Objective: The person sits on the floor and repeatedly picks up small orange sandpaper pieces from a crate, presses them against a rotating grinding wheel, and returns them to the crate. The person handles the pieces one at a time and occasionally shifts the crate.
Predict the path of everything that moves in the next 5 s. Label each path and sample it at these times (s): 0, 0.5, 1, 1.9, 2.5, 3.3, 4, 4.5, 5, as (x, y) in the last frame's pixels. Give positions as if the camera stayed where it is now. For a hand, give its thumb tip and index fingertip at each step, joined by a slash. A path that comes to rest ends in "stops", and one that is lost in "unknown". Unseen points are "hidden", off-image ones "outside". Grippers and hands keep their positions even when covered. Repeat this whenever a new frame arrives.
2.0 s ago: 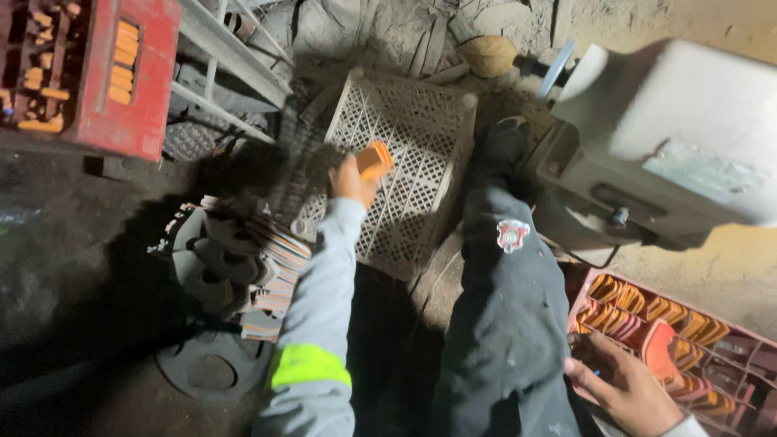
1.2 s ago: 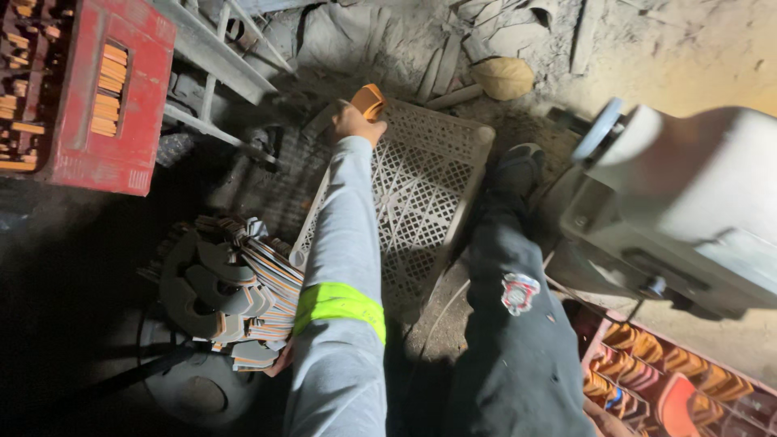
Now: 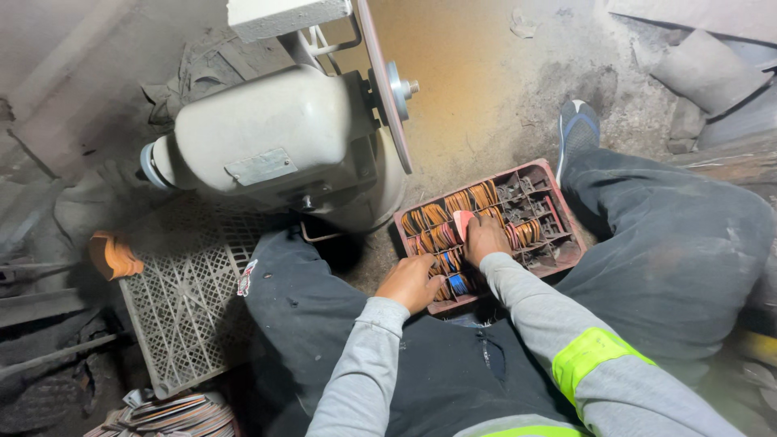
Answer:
flat curved red-orange piece: (463, 222) (438, 210) (439, 165) (440, 177) (437, 170) (432, 157) (453, 212) (434, 157) (439, 183)
left hand: (440, 280)/(431, 269) (454, 242)/(429, 209) (440, 206)/(436, 186) (447, 215)/(442, 194) (444, 213)/(444, 194) (434, 196)/(432, 181) (447, 230)/(427, 200) (436, 194)/(448, 184) (447, 215)/(450, 208)
right hand: (470, 239)/(473, 227) (451, 227)/(446, 198) (448, 191)/(426, 153) (449, 194)/(433, 169) (450, 195)/(428, 167) (446, 178)/(424, 144) (465, 203)/(454, 181) (452, 176)/(424, 147) (460, 196)/(433, 175)

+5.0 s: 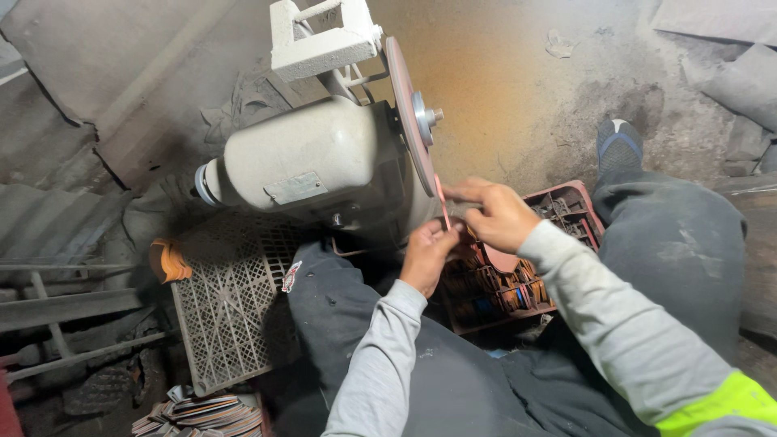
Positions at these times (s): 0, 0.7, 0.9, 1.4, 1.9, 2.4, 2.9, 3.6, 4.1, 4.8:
flat curved red-orange piece: (443, 203) (439, 181) (446, 209) (440, 179) (446, 215) (445, 193) (436, 191) (444, 241) (459, 280) (459, 280)
flat curved red-orange piece: (501, 257) (501, 257) (501, 257) (501, 257) (501, 257) (501, 257) (501, 257) (501, 257) (485, 246) (468, 246)
left hand: (459, 229)/(463, 222) (445, 210)/(459, 202) (461, 236)/(466, 233) (448, 210)/(461, 203) (456, 236)/(450, 227) (457, 220)/(463, 211) (448, 223)/(456, 212) (424, 250)/(414, 229) (434, 262)/(427, 241) (443, 264)/(435, 246)
right hand: (470, 212)/(445, 191) (459, 198)/(436, 164) (473, 217)/(448, 196) (459, 192)/(434, 158) (475, 226)/(448, 204) (467, 211)/(449, 186) (457, 215)/(435, 183) (467, 243)/(464, 238) (473, 274)/(485, 266) (477, 263)/(485, 241)

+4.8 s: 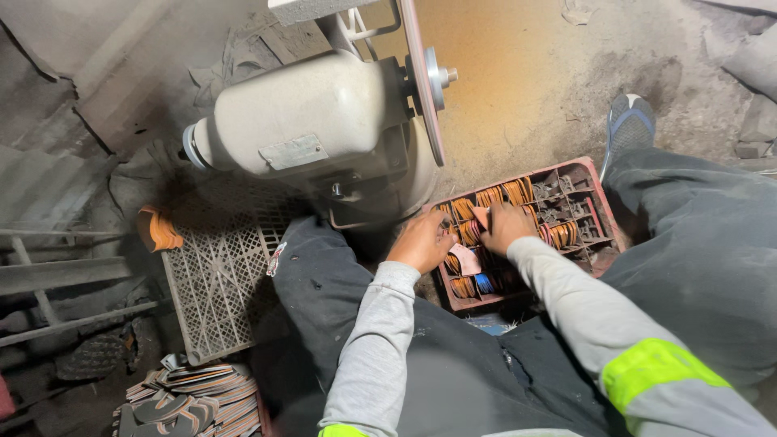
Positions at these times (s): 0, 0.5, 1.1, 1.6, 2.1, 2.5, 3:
flat curved red-orange piece: (482, 217) (485, 209) (460, 147) (469, 164) (459, 154) (466, 160) (458, 155)
left hand: (454, 236)/(445, 218) (480, 228)/(490, 224) (461, 183)/(467, 170) (469, 201)/(470, 186) (465, 194)/(469, 179) stops
right hand: (486, 237)/(495, 214) (490, 199)/(485, 184) (474, 163)/(453, 127) (488, 184)/(471, 157) (475, 176)/(454, 141) (489, 181)/(465, 147) (476, 184)/(456, 142)

